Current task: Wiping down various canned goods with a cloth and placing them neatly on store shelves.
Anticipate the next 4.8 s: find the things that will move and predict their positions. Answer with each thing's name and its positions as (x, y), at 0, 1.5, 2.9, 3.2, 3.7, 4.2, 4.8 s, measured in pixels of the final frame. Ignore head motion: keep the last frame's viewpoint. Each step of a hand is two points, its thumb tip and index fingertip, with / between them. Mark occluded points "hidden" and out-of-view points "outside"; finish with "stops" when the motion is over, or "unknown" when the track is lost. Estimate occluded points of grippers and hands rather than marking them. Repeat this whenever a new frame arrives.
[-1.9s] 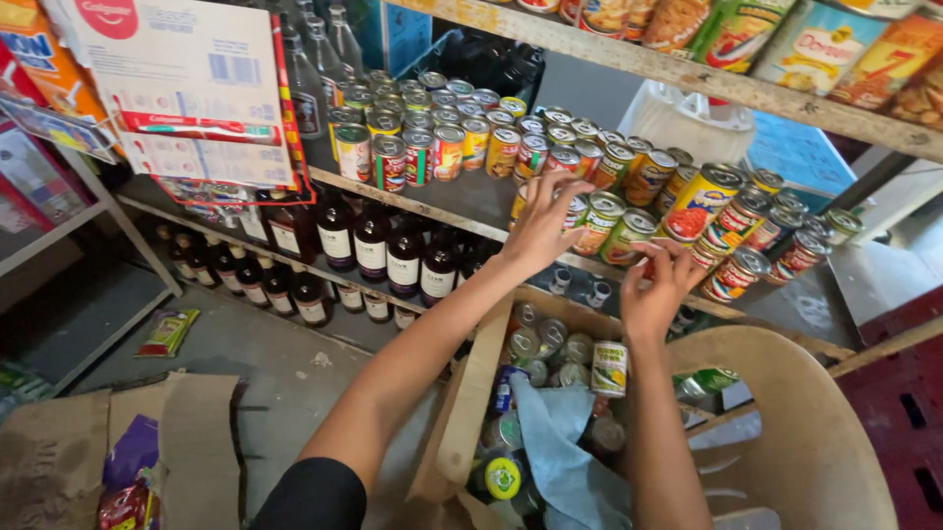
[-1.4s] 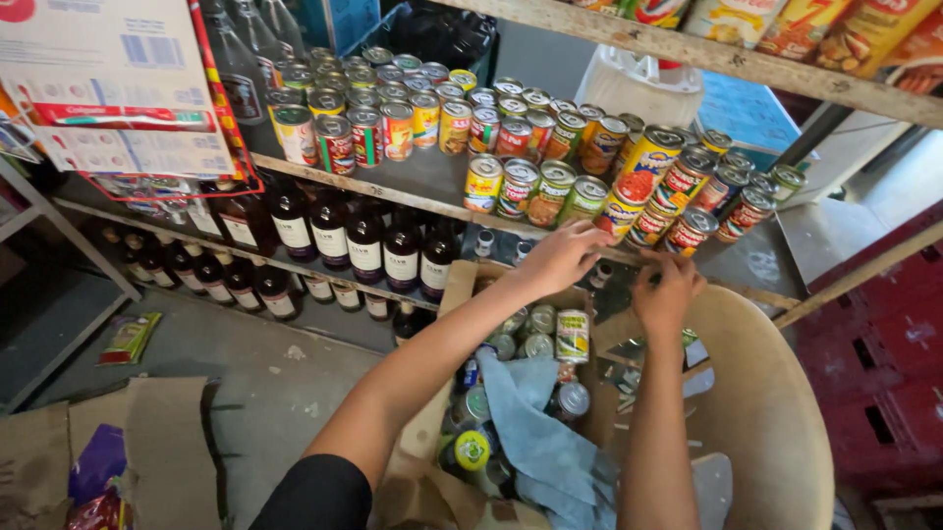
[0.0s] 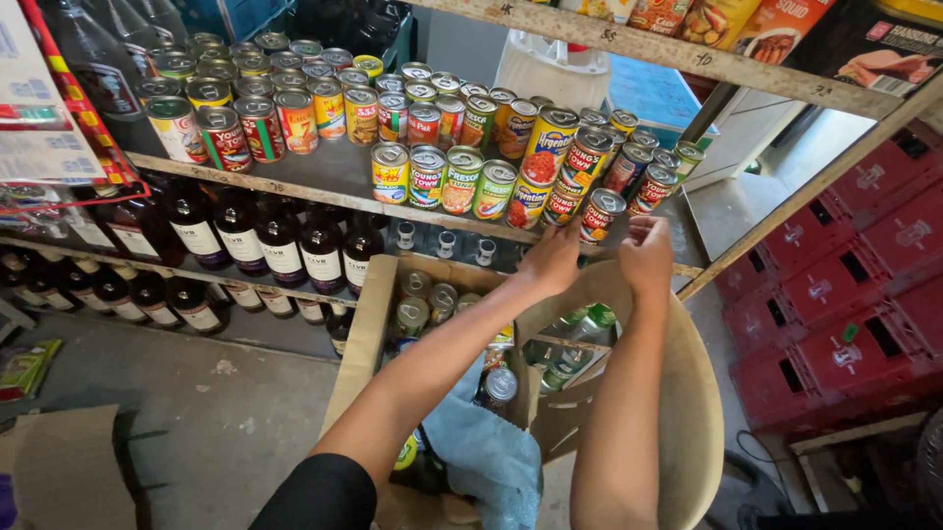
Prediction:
red Young's Town can: (600, 215) (653, 227) (675, 232) stops
stack of two green Young's Town cans: (575, 177) (575, 177) (575, 177) (569, 181) (577, 176) (593, 186) (591, 186)
left hand: (573, 262)/(574, 213) (623, 257)/(629, 216) (519, 262)/(549, 222) (521, 276)/(539, 229) (537, 257)/(552, 223) (552, 271)/(560, 231) (545, 267)/(552, 228)
right hand: (633, 237)/(639, 220) (649, 261)/(639, 241) (556, 236)/(562, 209) (549, 234)/(562, 204) (556, 225)/(567, 204) (562, 234)/(579, 217) (570, 232)/(569, 222)

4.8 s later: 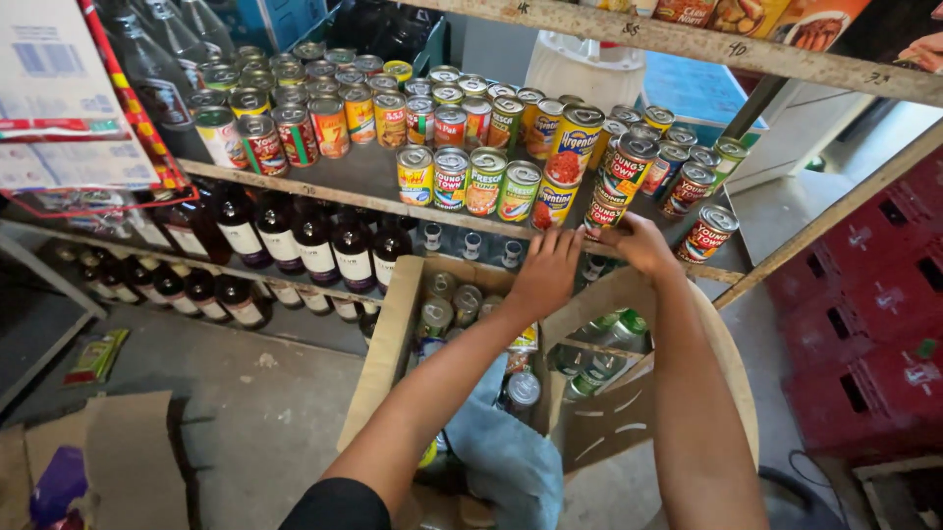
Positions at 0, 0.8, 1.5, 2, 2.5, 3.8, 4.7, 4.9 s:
red Young's Town can: (707, 234) (707, 234) (707, 234) (707, 234) (707, 234) (729, 237) stops
stack of two green Young's Town cans: (617, 185) (626, 188) (639, 192) (663, 199) (692, 205) (730, 209) (748, 209) (748, 209)
left hand: (570, 267)/(577, 228) (587, 281)/(587, 226) (613, 268)/(587, 225) (632, 233)/(626, 205) (660, 238)/(646, 211) (691, 246)/(669, 216) (661, 225)/(658, 214) (602, 197)/(590, 185)
right hand: (597, 232)/(597, 222) (602, 231)/(596, 224) (613, 236)/(622, 226) (645, 257)/(630, 230) (687, 266)/(671, 248) (717, 253)/(765, 229) (679, 219)/(670, 203) (630, 203)/(624, 181)

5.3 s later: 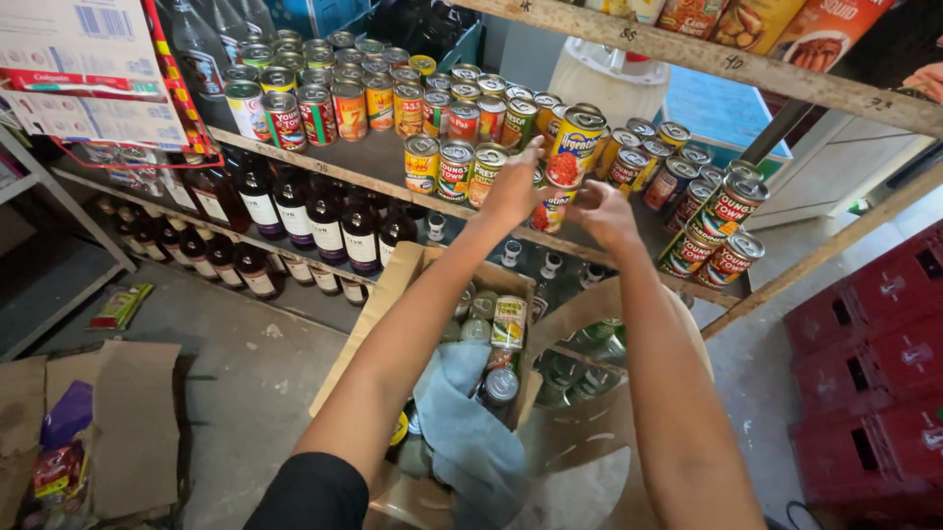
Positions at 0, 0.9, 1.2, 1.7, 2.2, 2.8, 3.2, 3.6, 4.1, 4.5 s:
stack of two yellow Argentina cans: (566, 168) (619, 178) (649, 189) (664, 196) (665, 200) (681, 200) (682, 202) (679, 198) (692, 204) (692, 204)
left hand: (559, 194)/(538, 134) (619, 208)/(604, 169) (649, 216)/(636, 186) (666, 220)/(650, 185) (665, 221)/(658, 189) (677, 226)/(667, 188) (680, 227)/(660, 183) (676, 226)/(660, 183) (566, 196)/(578, 158) (497, 187)/(484, 141)
right hand: (560, 212)/(571, 186) (590, 226)/(614, 208) (620, 237)/(647, 225) (660, 266)/(652, 252) (646, 266)/(673, 212) (668, 285)/(652, 274) (656, 290)/(642, 268) (649, 289)/(633, 268) (598, 240)/(600, 216) (531, 212)/(555, 173)

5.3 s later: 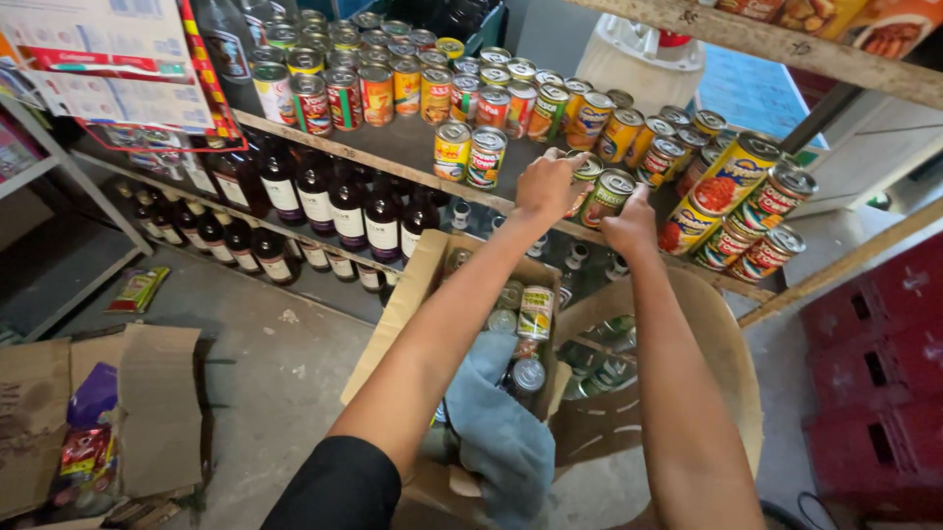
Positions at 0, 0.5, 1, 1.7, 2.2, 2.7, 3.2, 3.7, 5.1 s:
light green Fresca can: (607, 199) (639, 211) (654, 211) (670, 211) (671, 211) (672, 204) (668, 214) (654, 214) (654, 214)
green and orange Fresca tuna can: (581, 185) (609, 194) (624, 195) (633, 196) (634, 196) (635, 191) (636, 203) (624, 200) (624, 200)
multicolored Young's Town sardine can: (485, 156) (485, 156) (485, 156) (485, 156) (485, 156) (485, 156) (485, 156) (485, 156) (577, 189)
small yellow can: (451, 150) (451, 150) (451, 150) (451, 150) (451, 150) (451, 150) (451, 150) (451, 150) (544, 176)
left hand: (590, 187)/(589, 154) (616, 208)/(596, 155) (631, 211)/(610, 173) (635, 226)/(615, 194) (636, 227)/(611, 194) (628, 222)/(606, 184) (621, 233)/(610, 195) (601, 227)/(600, 174) (549, 201)/(530, 163)
right hand: (601, 215)/(640, 189) (643, 239)/(663, 236) (672, 274)/(650, 243) (681, 276)/(659, 220) (670, 276)/(651, 227) (665, 270)/(654, 223) (655, 272)/(646, 240) (702, 225)/(690, 228) (570, 230)/(561, 199)

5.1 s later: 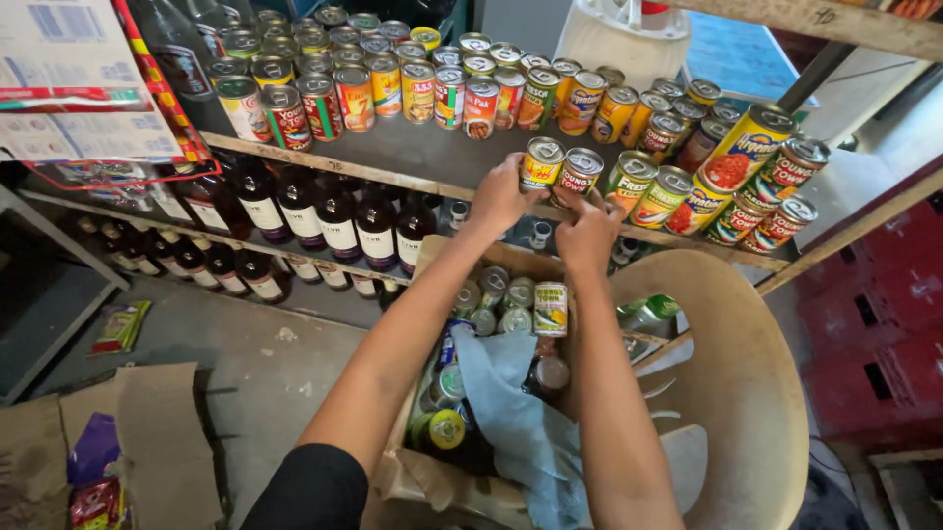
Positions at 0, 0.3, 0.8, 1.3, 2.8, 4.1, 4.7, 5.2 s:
white and yellow Young's Town can: (550, 309) (550, 309) (550, 309) (550, 309) (546, 314) (543, 316) (506, 313) (506, 311)
left hand: (546, 192)/(521, 154) (548, 196)/(524, 162) (544, 196)/(526, 162) (541, 197)/(522, 164) (530, 296)/(533, 273) (530, 297)/(542, 295) (509, 266)/(529, 291) (492, 261)/(514, 289)
right hand: (573, 220)/(560, 189) (570, 228)/(562, 190) (566, 246)/(566, 190) (591, 158)/(617, 129) (542, 335)/(539, 281) (524, 334)/(561, 292) (479, 340)/(527, 287) (470, 342)/(532, 284)

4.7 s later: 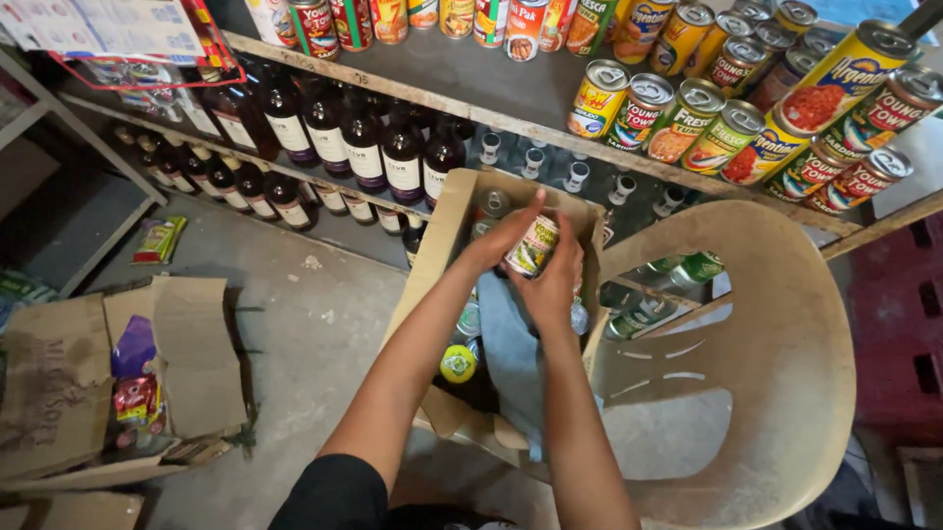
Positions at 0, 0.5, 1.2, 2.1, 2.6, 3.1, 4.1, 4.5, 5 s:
white and yellow Young's Town can: (532, 246) (523, 241) (519, 241) (514, 246) (513, 250) (512, 258) (511, 247) (512, 230) (507, 224)
left hand: (541, 194)/(559, 224) (523, 188)/(543, 222) (519, 189)/(547, 213) (515, 196)/(543, 228) (512, 195)/(542, 236) (521, 205)/(555, 239) (529, 218)/(550, 217) (515, 219)/(534, 190) (503, 246)/(537, 194)
right hand: (502, 267)/(560, 214) (493, 269)/(565, 212) (471, 312)/(478, 293) (502, 274)/(504, 261) (523, 268)/(525, 253) (530, 264)/(532, 251) (514, 267)/(514, 245) stops

